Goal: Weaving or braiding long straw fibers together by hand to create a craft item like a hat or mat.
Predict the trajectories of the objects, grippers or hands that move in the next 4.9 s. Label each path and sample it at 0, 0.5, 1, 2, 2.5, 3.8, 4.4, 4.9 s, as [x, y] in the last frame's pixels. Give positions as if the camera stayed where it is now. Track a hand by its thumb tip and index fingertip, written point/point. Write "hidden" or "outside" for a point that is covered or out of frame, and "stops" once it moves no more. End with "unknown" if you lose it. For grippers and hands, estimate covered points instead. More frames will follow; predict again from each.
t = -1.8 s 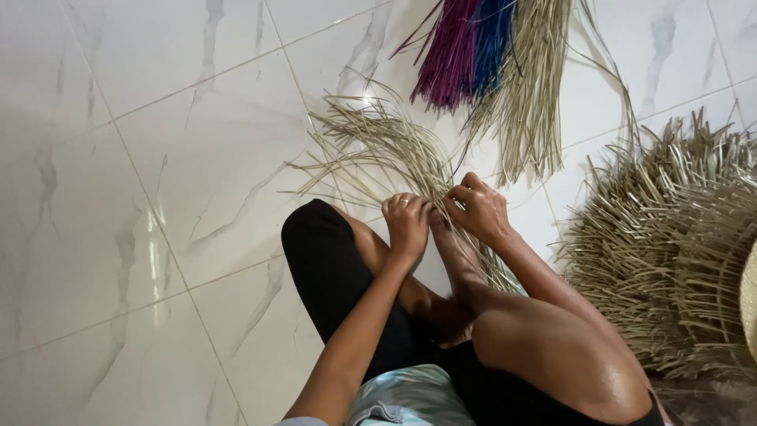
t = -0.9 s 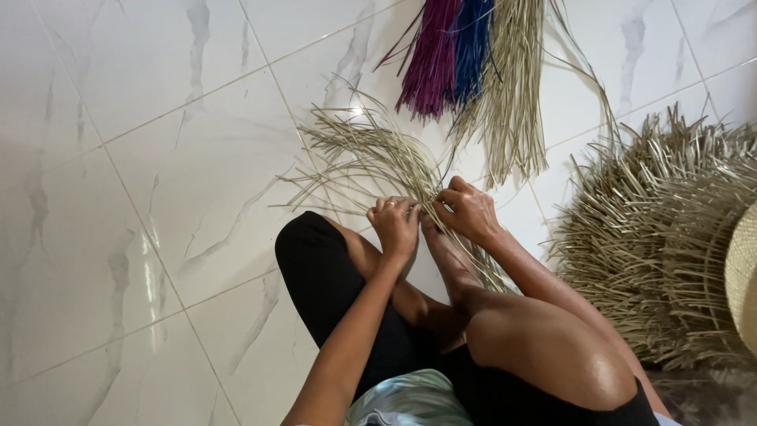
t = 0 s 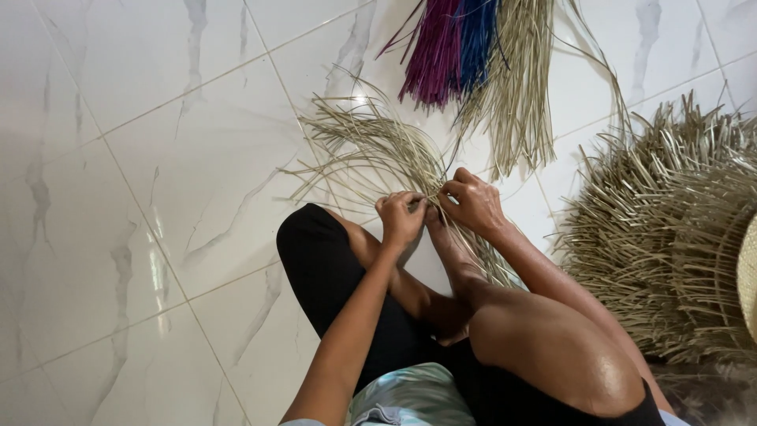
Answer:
right hand: [441, 197]/[450, 196] [441, 196]/[449, 195] [431, 196]/[438, 196] [432, 198]/[439, 192] [431, 203]/[438, 193] [428, 194]/[437, 188] [427, 198]/[437, 197] [440, 215]/[439, 209]

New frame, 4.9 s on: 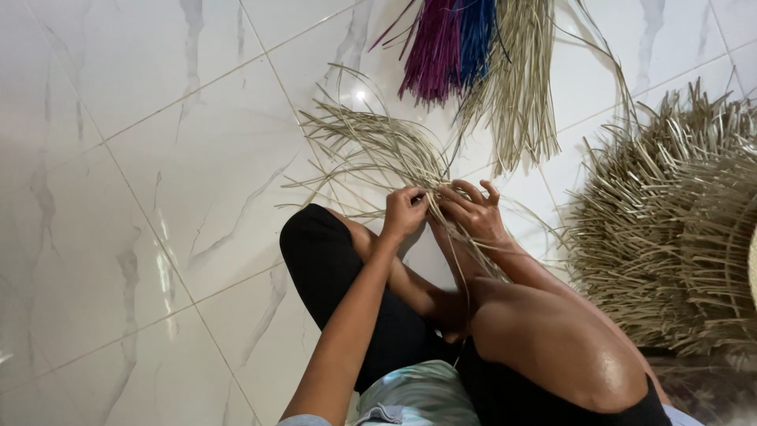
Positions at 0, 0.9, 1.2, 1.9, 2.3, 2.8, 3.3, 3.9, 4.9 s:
left hand: [429, 198]/[431, 195] [429, 197]/[431, 194] [430, 197]/[430, 195] [430, 196]/[431, 193] [436, 197]/[432, 194] [431, 183]/[429, 185] [344, 114]/[349, 127] [257, 152]/[257, 167] [259, 150]/[269, 164]
right hand: [442, 208]/[440, 202] [439, 210]/[439, 204] [440, 213]/[439, 203] [443, 194]/[450, 188] [440, 226]/[445, 223] [453, 226]/[446, 213] [587, 275]/[585, 276] [542, 130]/[546, 114] [521, 97]/[520, 94]

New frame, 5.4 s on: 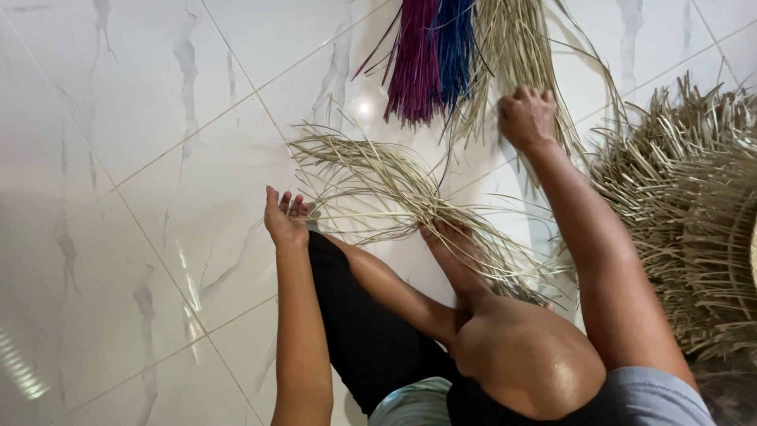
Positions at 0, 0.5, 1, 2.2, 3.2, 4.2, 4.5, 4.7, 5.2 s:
single straw strand: hidden hidden [500, 105] [429, 220] [420, 195] [399, 201] [410, 194] [416, 171] [441, 174]
left hand: [267, 184]/[276, 194] [268, 185]/[277, 194] [269, 186]/[272, 194] [425, 226]/[425, 227] [354, 239]/[355, 234] [390, 205]/[402, 206] [389, 217]/[395, 216] [324, 215]/[326, 213] [411, 199]/[412, 197]
right hand: [502, 110]/[504, 108] [495, 103]/[499, 105] [496, 105]/[497, 104] [430, 215]/[430, 207] [478, 154]/[478, 153] [411, 189]/[400, 191] [425, 171]/[428, 172] [500, 103]/[496, 102] [456, 145]/[455, 137]

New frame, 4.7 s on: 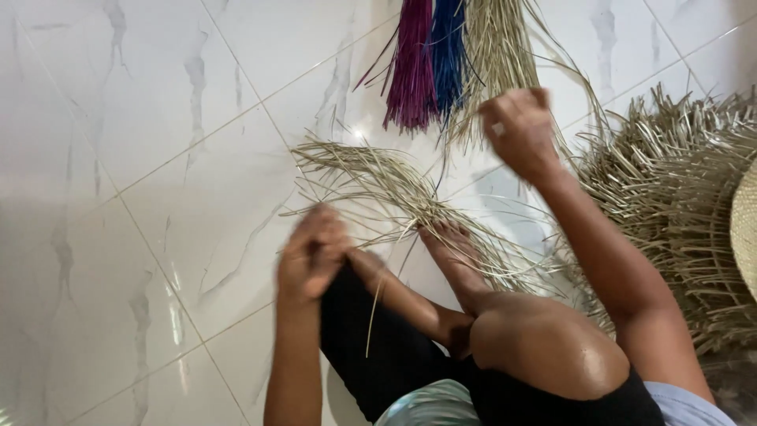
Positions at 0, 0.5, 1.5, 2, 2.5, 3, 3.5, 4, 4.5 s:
single straw strand: [408, 173] [432, 176] [438, 174] [419, 214] [369, 258] [376, 249] [376, 254] [386, 260] [389, 261]
left hand: [320, 213]/[323, 212] [403, 200]/[404, 198] [365, 224]/[367, 220] [323, 251]/[325, 241] [434, 279]/[439, 262] [414, 225]/[414, 222] [418, 221]/[415, 222] [421, 218]/[423, 217] [424, 217]/[422, 217]
right hand: [485, 111]/[482, 110] [445, 149]/[444, 141] [526, 128]/[527, 120] [532, 211]/[510, 190] [446, 244]/[442, 248] [423, 219]/[428, 214] [423, 214]/[427, 209] [428, 221]/[429, 225] [433, 253]/[438, 254]

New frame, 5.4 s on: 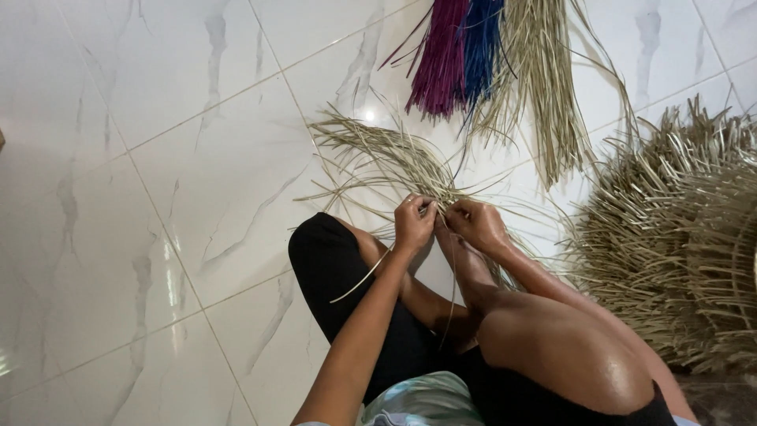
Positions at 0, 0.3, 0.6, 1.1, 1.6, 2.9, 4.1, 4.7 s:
right hand: [448, 219]/[448, 213] [440, 203]/[437, 199] [438, 199]/[440, 197] [441, 201]/[443, 196] [445, 220]/[451, 218] [460, 218]/[463, 214] [535, 134]/[537, 141] [485, 152]/[486, 152]

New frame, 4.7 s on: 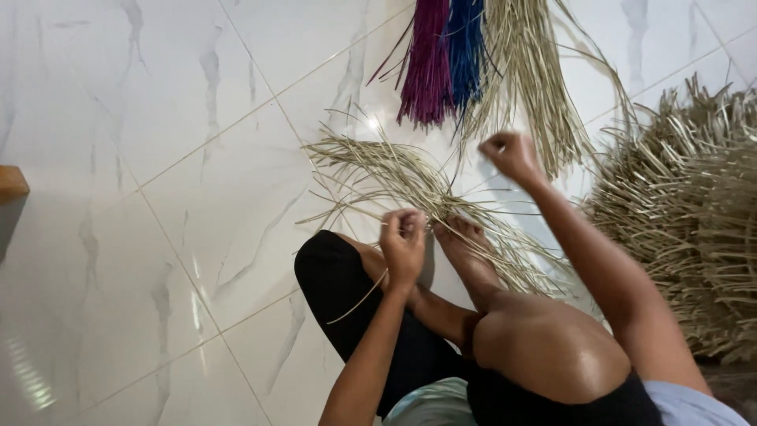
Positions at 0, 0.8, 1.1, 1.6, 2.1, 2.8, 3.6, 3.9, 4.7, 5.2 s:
single straw strand: [464, 169] [424, 236] [424, 231] [399, 188] [410, 194] [417, 177] [441, 199] [437, 186] [463, 188] [437, 211]
left hand: [426, 216]/[417, 212] [425, 245]/[426, 249] [418, 246]/[421, 248] [243, 251]/[239, 249] [235, 228]/[229, 215] [334, 232]/[335, 231] [440, 200]/[441, 197] [364, 203]/[364, 202] [427, 216]/[424, 216] [438, 217]/[434, 215]
right hand: [480, 152]/[482, 151] [432, 241]/[435, 237] [431, 217]/[437, 219] [532, 143]/[534, 145] [619, 147]/[627, 143] [500, 137]/[496, 136] [438, 191]/[437, 186] [529, 128]/[527, 140] [497, 158]/[499, 158] [441, 211]/[444, 208]

